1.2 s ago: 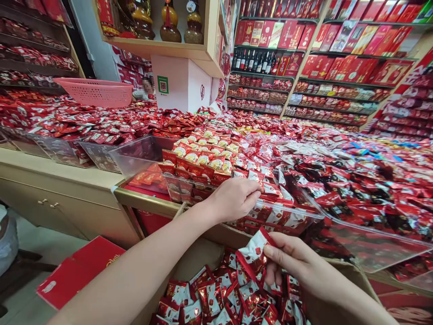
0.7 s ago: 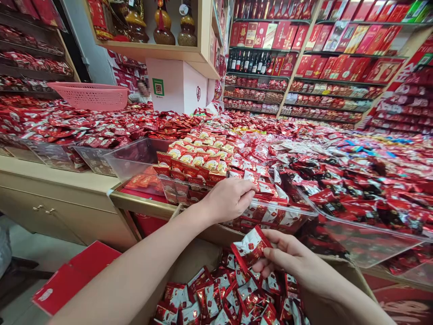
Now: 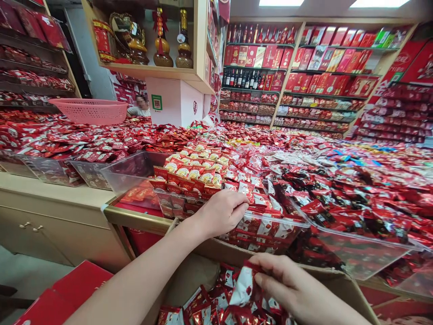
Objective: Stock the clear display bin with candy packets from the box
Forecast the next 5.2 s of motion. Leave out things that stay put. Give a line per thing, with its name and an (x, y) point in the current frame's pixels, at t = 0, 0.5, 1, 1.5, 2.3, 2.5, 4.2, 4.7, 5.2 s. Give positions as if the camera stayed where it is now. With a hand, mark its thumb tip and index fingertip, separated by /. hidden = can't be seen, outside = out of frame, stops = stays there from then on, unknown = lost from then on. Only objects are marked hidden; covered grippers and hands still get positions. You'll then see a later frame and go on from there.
red and white candy packet: (244, 284) (262, 181) (251, 175) (235, 180) (258, 183) (259, 186) hidden hidden hidden
left hand: (247, 205)/(252, 206) (233, 195)/(243, 184) (225, 186)/(232, 177) (222, 186)/(234, 174) (227, 189)/(240, 187) (226, 187)/(239, 186) (218, 191)/(234, 186) (223, 192)/(241, 191) (227, 192)/(242, 190)
right hand: (258, 272)/(252, 281) (275, 181)/(265, 179) (262, 175)/(254, 170) (239, 172)/(236, 170) (264, 179)/(260, 178) (263, 181)/(261, 182) (247, 182)/(246, 187) unknown

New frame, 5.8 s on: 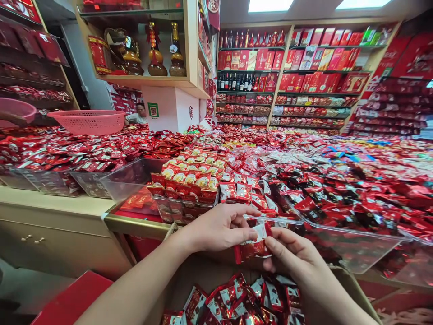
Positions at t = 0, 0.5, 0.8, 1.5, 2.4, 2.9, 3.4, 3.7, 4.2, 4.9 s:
red and white candy packet: (254, 240) (245, 255) (233, 277) (251, 291) (237, 194) (237, 196) (251, 200) hidden hidden hidden
left hand: (258, 238)/(264, 221) (251, 242)/(252, 232) (234, 201)/(238, 193) (224, 196)/(231, 194) (228, 204)/(230, 205) (232, 201)/(236, 195) (243, 202)/(248, 195) (246, 204)/(245, 209) (247, 207)/(248, 207) (246, 207)/(249, 206)
right hand: (265, 240)/(259, 240) (251, 256)/(250, 253) (241, 277)/(239, 279) (251, 276)/(248, 279) (248, 202)/(246, 208) (243, 204)/(243, 208) (249, 191)/(253, 197) (255, 175)/(255, 179) (260, 192)/(257, 195) (256, 196)/(255, 201)

